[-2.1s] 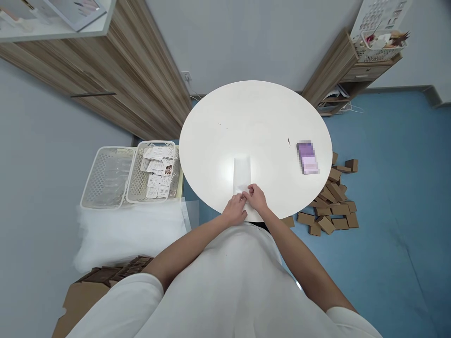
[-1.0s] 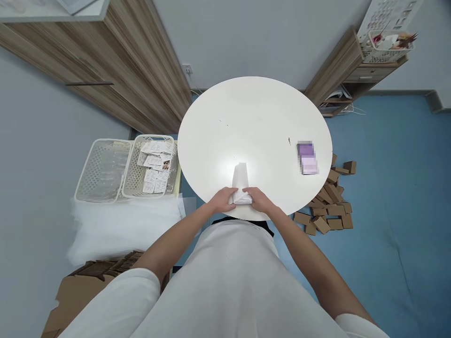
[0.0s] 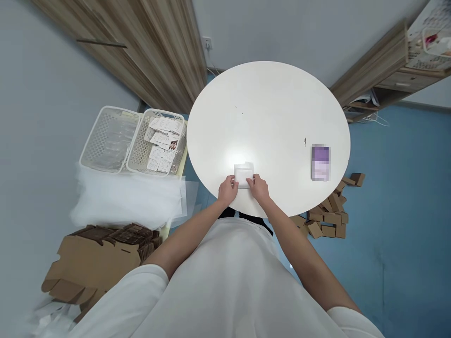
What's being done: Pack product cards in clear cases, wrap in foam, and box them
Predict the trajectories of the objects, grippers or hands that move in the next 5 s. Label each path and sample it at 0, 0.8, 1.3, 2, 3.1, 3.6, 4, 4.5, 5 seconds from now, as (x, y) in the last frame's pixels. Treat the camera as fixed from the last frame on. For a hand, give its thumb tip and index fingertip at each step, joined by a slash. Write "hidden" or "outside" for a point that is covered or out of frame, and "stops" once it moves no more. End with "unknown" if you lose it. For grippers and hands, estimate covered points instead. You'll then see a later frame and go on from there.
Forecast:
white foam-wrapped card case: (244, 176) (244, 174) (221, 158) (200, 138) stops
brown cardboard mailer box: (92, 269) (92, 269) (92, 269) (92, 269) (92, 269) (92, 269) outside outside outside
left hand: (237, 183)/(234, 177) (235, 181)/(232, 177) (214, 168)/(212, 162) (197, 153)/(194, 141) (200, 204)/(196, 193) (140, 257)/(141, 248) (122, 292)/(119, 286) (131, 294)/(128, 289) (119, 298)/(129, 287)
right hand: (248, 179)/(251, 179) (251, 187)/(251, 177) (224, 171)/(228, 161) (199, 148)/(207, 139) (222, 196)/(221, 191) (176, 232)/(177, 225) (144, 259)/(130, 243) (142, 266)/(129, 257) (130, 282)/(130, 270)

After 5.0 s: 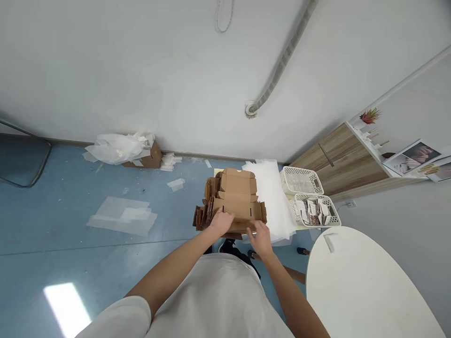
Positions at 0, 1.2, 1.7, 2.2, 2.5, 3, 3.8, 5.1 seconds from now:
brown cardboard mailer box: (236, 201) (252, 208) (302, 250) (350, 319) (348, 334) (348, 329) (345, 327) (325, 308)
left hand: (227, 220)/(230, 222) (255, 239)/(249, 235) (293, 241)/(286, 218) (336, 305)/(333, 294) (346, 317)/(343, 312) (343, 306)/(343, 299) (327, 320)/(338, 326) (330, 323)/(355, 318)
right hand: (248, 229)/(249, 222) (283, 220)/(281, 215) (343, 285)/(338, 276) outside outside outside outside unknown

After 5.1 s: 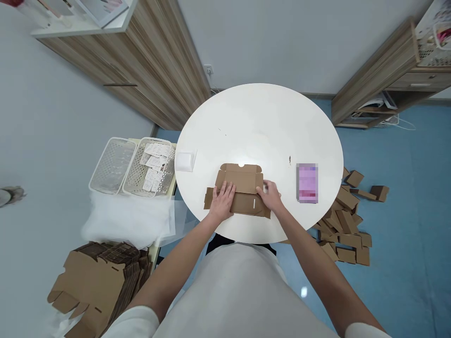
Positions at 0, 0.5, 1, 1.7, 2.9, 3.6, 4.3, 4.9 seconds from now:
brown cardboard mailer box: (240, 191) (239, 192) (232, 198) (230, 196) (230, 200) (226, 201) (230, 201) (232, 203)
left hand: (232, 213)/(236, 186) (220, 213)/(213, 189) (203, 207)/(205, 199) (204, 209)/(203, 203) (208, 211)/(209, 205) (211, 228)/(213, 196) (215, 232)/(216, 197) (219, 237)/(216, 203)

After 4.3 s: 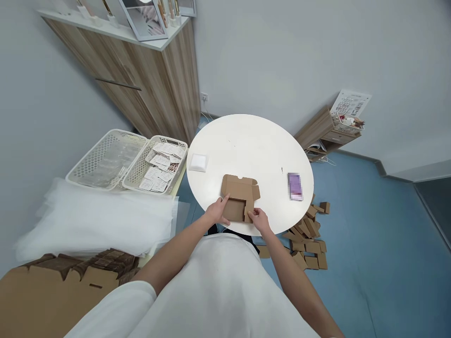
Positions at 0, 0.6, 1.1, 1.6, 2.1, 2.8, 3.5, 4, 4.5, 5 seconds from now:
white foam-wrapped card case: (198, 162) (198, 162) (198, 162) (198, 162) (198, 162) (198, 162) (199, 162) (207, 183) (243, 189) (260, 197)
brown cardboard mailer box: (239, 199) (242, 201) (245, 199) (263, 188) stops
left hand: (229, 226)/(228, 195) (236, 229)/(230, 199) (229, 209)/(229, 207) (250, 198)/(246, 194) (246, 203)/(240, 198) (204, 188)/(202, 185) (197, 166)/(194, 161) (201, 186)/(198, 184) (236, 194)/(233, 188) (252, 199)/(255, 192)
right hand: (251, 213)/(252, 211) (249, 215)/(253, 214) (260, 217)/(258, 213) (276, 208)/(271, 203) (275, 213)/(272, 206) (229, 212)/(228, 211) (197, 167)/(204, 163) (212, 189)/(214, 184) (250, 202)/(247, 194) (262, 210)/(261, 200)

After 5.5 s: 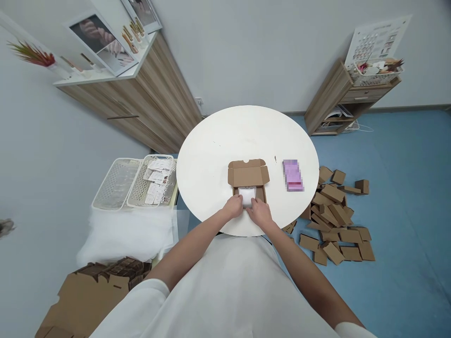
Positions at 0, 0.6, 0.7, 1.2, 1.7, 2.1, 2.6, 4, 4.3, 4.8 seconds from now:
brown cardboard mailer box: (248, 184) (248, 184) (251, 185) (248, 188) (248, 197) (249, 201) stops
left hand: (241, 207)/(244, 203) (229, 177)/(230, 179) (229, 174)/(233, 178) (222, 179)/(234, 182) (235, 193)/(239, 191) (237, 205)/(232, 192) (233, 216)/(230, 199) (232, 198)/(232, 190) (231, 199)/(231, 192) (231, 202)/(230, 196)
right hand: (248, 209)/(251, 204) (275, 182)/(281, 179) (275, 179)/(271, 179) (271, 183)/(265, 180) (267, 190)/(259, 190) (262, 201)/(266, 192) (261, 214)/(267, 198) (263, 197)/(261, 192) (264, 203)/(262, 193) (263, 206)/(263, 195)

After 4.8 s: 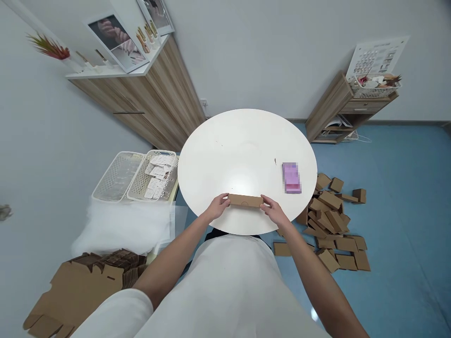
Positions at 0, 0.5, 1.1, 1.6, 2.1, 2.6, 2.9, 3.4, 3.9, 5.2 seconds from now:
brown cardboard mailer box: (245, 201) (234, 203) (233, 212) (248, 215) (344, 241) hidden hidden hidden hidden hidden
left hand: (229, 200)/(229, 194) (221, 210)/(219, 199) (224, 212)/(222, 199) (239, 208)/(237, 202) (341, 227)/(329, 220) (353, 238)/(342, 224) (317, 231)/(312, 221) (230, 225)/(229, 215) (176, 237)/(178, 228) (137, 197)/(141, 193)
right hand: (261, 205)/(261, 195) (248, 211)/(250, 201) (246, 220)/(254, 208) (259, 221)/(268, 212) (361, 251)/(370, 248) unknown

